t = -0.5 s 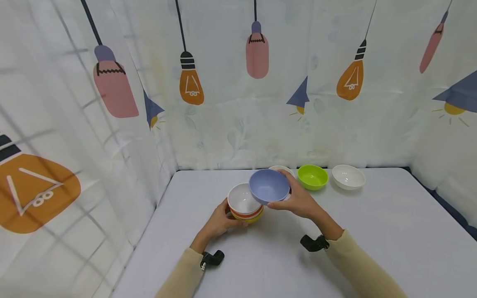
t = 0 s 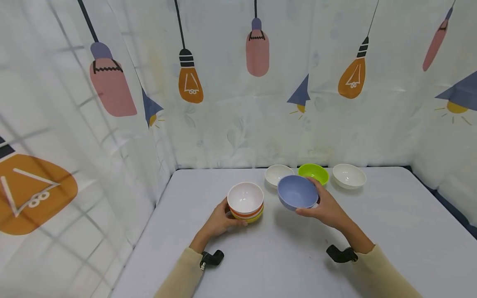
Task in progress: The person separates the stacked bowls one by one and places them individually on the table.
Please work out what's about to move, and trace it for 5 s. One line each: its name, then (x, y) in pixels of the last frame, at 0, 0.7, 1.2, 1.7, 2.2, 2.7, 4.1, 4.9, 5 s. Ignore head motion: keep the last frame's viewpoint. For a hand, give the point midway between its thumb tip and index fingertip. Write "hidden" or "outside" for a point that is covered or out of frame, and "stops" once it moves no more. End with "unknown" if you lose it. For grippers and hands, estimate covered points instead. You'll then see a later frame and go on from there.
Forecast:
blue bowl: (297, 193) (330, 202) (342, 203) (350, 204) (357, 203) (362, 203) (369, 203) stops
right hand: (294, 194) (329, 203) (340, 205) (349, 205) (358, 205) (363, 205) (371, 205) stops

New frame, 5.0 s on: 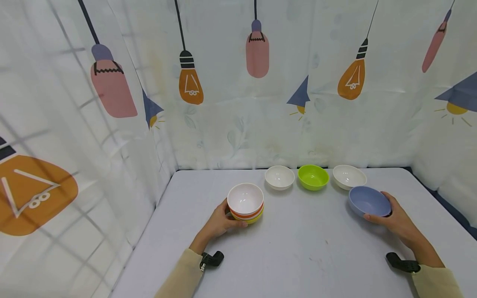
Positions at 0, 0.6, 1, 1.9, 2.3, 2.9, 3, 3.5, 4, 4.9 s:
white bowl: (245, 199) (245, 199) (245, 199) (245, 199) (245, 199) (245, 199) (245, 199) (245, 199) (246, 196) (259, 188)
right hand: (372, 205) (373, 200) (340, 194) (255, 202) (245, 201) (241, 199) (241, 199) (241, 200) (242, 197) (255, 188)

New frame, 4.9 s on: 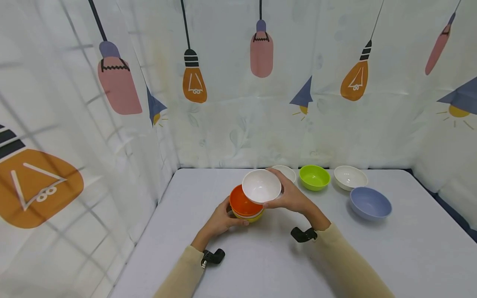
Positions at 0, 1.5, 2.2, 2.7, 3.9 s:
white bowl: (262, 187) (309, 197) (319, 203) (322, 203) hidden
right hand: (258, 187) (306, 198) (317, 204) (321, 204) unknown

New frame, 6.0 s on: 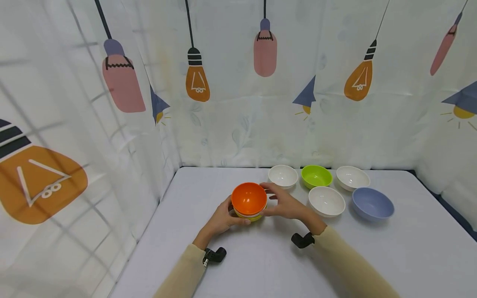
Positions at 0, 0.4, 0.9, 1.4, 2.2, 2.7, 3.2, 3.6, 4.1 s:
orange bowl: (249, 199) (249, 199) (249, 199) (249, 199) (250, 196) (260, 188) (273, 185) (281, 188) (284, 196)
right hand: (252, 200) (248, 200) (246, 200) (245, 200) (247, 197) (256, 190) (269, 187) (277, 189) (281, 198)

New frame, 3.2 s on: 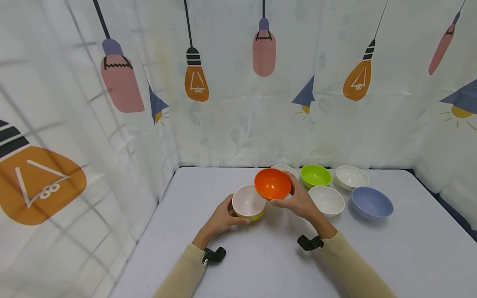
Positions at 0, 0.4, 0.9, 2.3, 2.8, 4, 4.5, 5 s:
orange bowl: (272, 185) (281, 187) (284, 196) (284, 201) (284, 201) (288, 198) stops
right hand: (268, 186) (276, 189) (280, 197) (283, 203) (282, 200) (247, 201) stops

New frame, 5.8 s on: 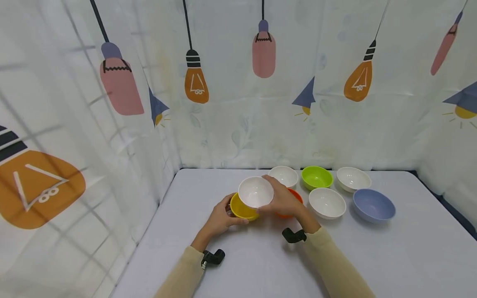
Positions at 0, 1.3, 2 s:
small white bowl: (256, 192) (249, 207) (246, 204)
yellow bowl: (244, 208) (243, 179) (247, 178)
left hand: (236, 208) (233, 180) (231, 180)
right hand: (251, 195) (244, 210) (242, 208)

